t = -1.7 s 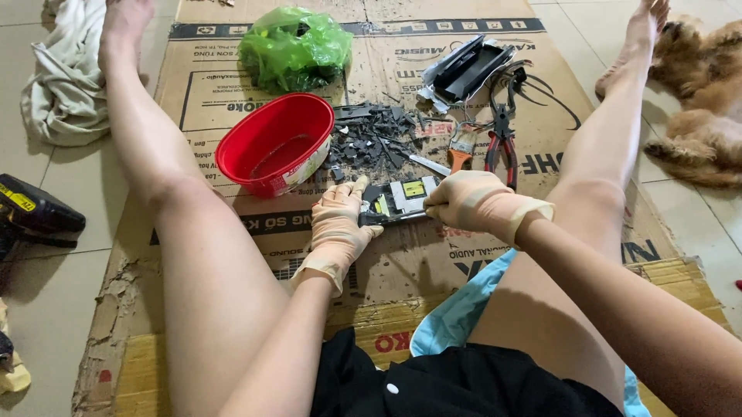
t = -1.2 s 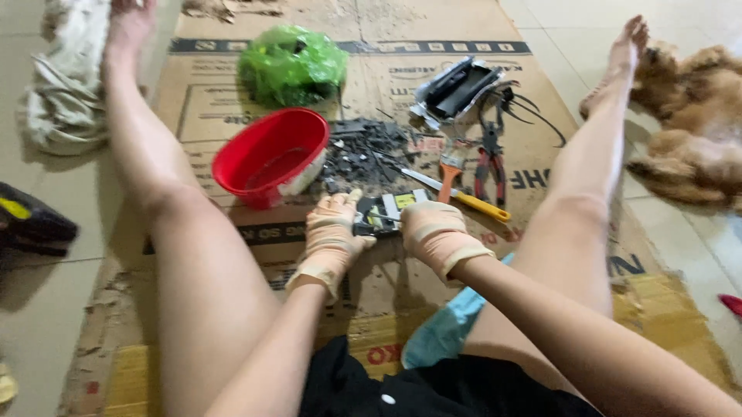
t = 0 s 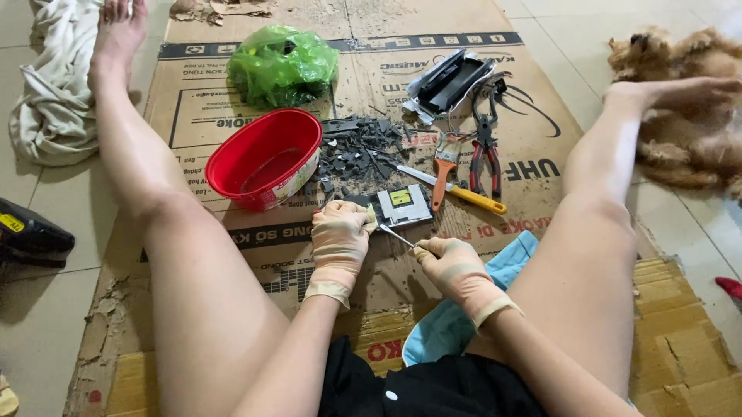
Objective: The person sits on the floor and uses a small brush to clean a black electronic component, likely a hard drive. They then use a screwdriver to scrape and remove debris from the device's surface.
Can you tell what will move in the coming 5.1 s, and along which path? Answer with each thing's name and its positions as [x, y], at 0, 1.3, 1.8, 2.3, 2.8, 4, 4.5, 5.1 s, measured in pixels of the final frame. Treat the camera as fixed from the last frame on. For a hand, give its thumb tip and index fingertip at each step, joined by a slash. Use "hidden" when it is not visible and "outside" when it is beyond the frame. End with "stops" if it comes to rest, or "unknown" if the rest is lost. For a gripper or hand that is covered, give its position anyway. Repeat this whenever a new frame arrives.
wooden-handled screwdriver: [416, 248] [404, 258] [382, 255] [376, 248] [369, 252] [372, 259] [379, 262] [396, 239]
left hand: [377, 224]/[371, 221] [365, 245]/[343, 194] [363, 251]/[344, 203] [363, 248]/[343, 203] [362, 249]/[343, 203] [361, 245]/[342, 200] stops
right hand: [418, 254]/[417, 243] [398, 266]/[402, 251] [381, 257]/[381, 259] [380, 251]/[377, 268] [370, 266]/[365, 273] [365, 272]/[376, 261] [377, 265]/[377, 258] [397, 247]/[391, 243]

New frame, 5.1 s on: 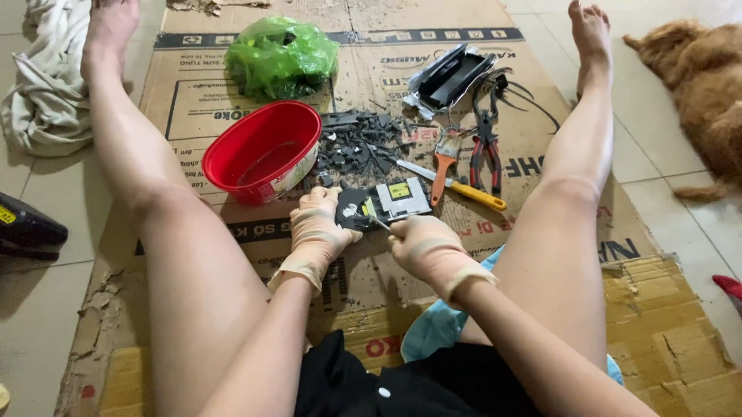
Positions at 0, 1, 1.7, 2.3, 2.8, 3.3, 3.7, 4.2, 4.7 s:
wooden-handled screwdriver: [393, 233] [393, 231] [386, 234] [397, 238] [394, 237] [388, 233] [386, 236] [380, 237] [380, 240]
left hand: [354, 238]/[339, 193] [351, 238]/[341, 197] [350, 236]/[340, 194] [352, 237]/[339, 193] [356, 237]/[337, 190] [359, 236]/[337, 194] [369, 233]/[371, 216] [363, 228]/[362, 222] [361, 220]/[360, 224]
right hand: [394, 241]/[388, 237] [399, 238]/[394, 240] [390, 238]/[386, 241] [400, 244]/[396, 239] [393, 244]/[389, 236] [389, 243]/[384, 231] [382, 246]/[381, 232] [375, 247]/[378, 232] [375, 250]/[377, 235]

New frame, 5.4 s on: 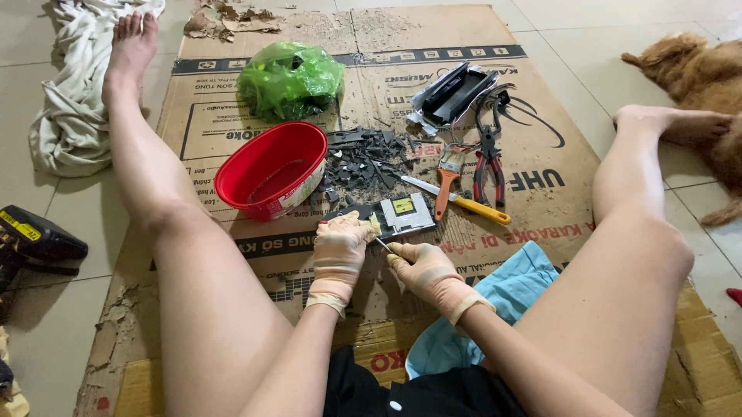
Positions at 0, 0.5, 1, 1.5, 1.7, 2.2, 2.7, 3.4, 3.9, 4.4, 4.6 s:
wooden-handled screwdriver: [392, 253] [393, 252] [394, 255] [395, 254] [396, 256] [404, 252] [394, 225] [383, 239] [382, 239] [396, 247] [390, 254]
left hand: [376, 229]/[372, 237] [376, 230]/[372, 237] [373, 230]/[371, 235] [340, 212]/[343, 215] [351, 197]/[349, 192] [355, 229]/[355, 206] [357, 227]/[352, 202] [353, 228]/[351, 206] stops
right hand: [387, 262]/[389, 248] [389, 264]/[391, 249] [389, 263]/[390, 249] [390, 265]/[392, 251] [390, 264]/[392, 251] [406, 260]/[399, 251] [407, 231]/[409, 235] [384, 245]/[387, 242] [394, 249]/[396, 250] [403, 269]/[417, 274] [394, 279]/[407, 282]

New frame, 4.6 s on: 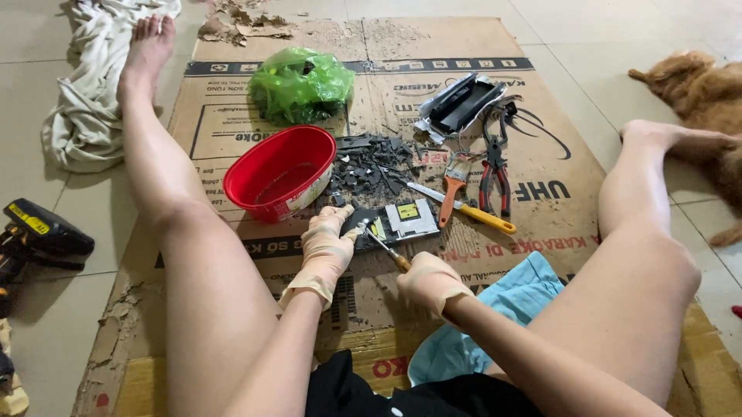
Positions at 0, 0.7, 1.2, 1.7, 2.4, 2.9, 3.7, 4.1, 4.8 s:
wooden-handled screwdriver: [395, 256] [398, 254] [395, 250] [392, 259] [393, 252] [399, 255] [396, 255] [398, 256] [398, 240]
left hand: [356, 232]/[355, 207] [357, 233]/[358, 210] [355, 233]/[353, 211] [355, 234]/[352, 214] [363, 228]/[352, 210] [374, 222]/[355, 212] [371, 218]/[355, 214] [367, 220]/[351, 211] [371, 248]/[358, 211]
right hand: [399, 281]/[413, 285] [406, 277]/[409, 288] [397, 273]/[413, 268] [396, 283]/[407, 283] [385, 263]/[397, 277] [384, 265]/[397, 276] [383, 266]/[396, 274] [385, 271]/[396, 274] [388, 249]/[402, 261]

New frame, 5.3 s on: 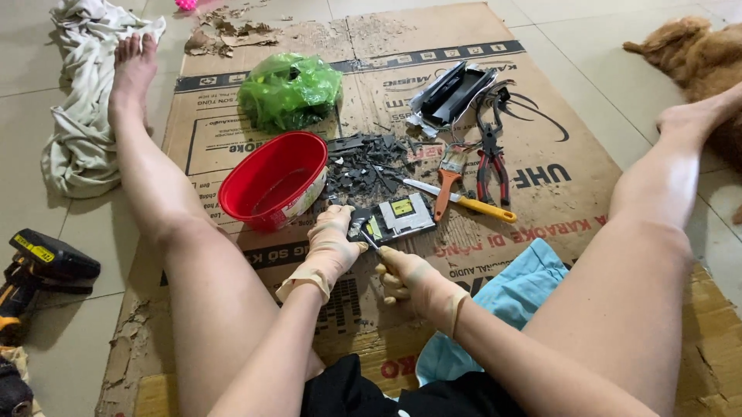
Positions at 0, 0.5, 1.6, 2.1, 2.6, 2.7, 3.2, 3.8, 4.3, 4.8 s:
wooden-handled screwdriver: [380, 251] [378, 248] [382, 255] [393, 240] [381, 244] [383, 242] [378, 243] [372, 241] [380, 241] [384, 243]
left hand: [364, 248]/[352, 212] [360, 257]/[350, 214] [355, 226]/[351, 217] [354, 247]/[342, 209] [358, 246]/[342, 210] [358, 249]/[341, 212] [349, 254]/[344, 213] [345, 251]/[343, 212] [346, 252]/[343, 213] [360, 243]/[343, 213]
right hand: [384, 248]/[381, 270] [379, 260]/[393, 275] [367, 269]/[381, 277] [388, 238]/[394, 265] [377, 247]/[387, 267] [382, 242]/[385, 261] [375, 248]/[376, 273] [369, 238]/[363, 264] [380, 241]/[375, 264] [386, 238]/[394, 269]

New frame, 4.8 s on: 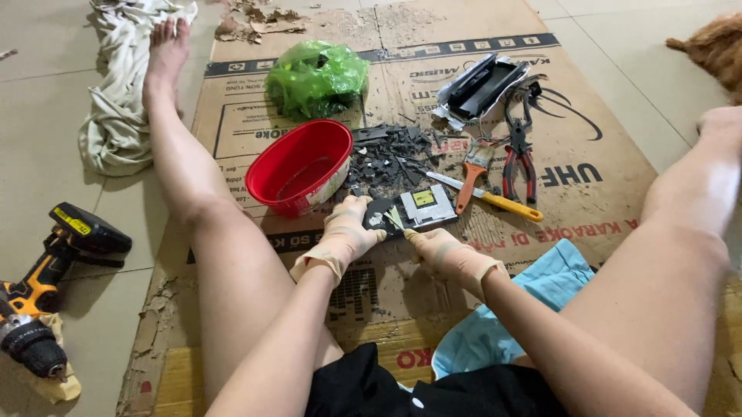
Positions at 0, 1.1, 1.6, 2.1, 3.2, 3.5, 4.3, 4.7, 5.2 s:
wooden-handled screwdriver: [408, 233] [402, 225] [409, 243] [411, 244] [412, 232] [408, 230] [410, 220] stops
left hand: [384, 232]/[368, 202] [387, 216]/[388, 207] [393, 209]/[393, 205] [372, 199]/[371, 195] [393, 234]/[374, 201] [392, 234]/[375, 202] stops
right hand: [411, 228]/[418, 260] [389, 224]/[408, 237] [402, 245]/[415, 261] [407, 249]/[418, 267] [408, 237]/[412, 260] [408, 234]/[413, 258] [403, 218]/[422, 240] [409, 214]/[429, 230] [409, 218]/[427, 235]

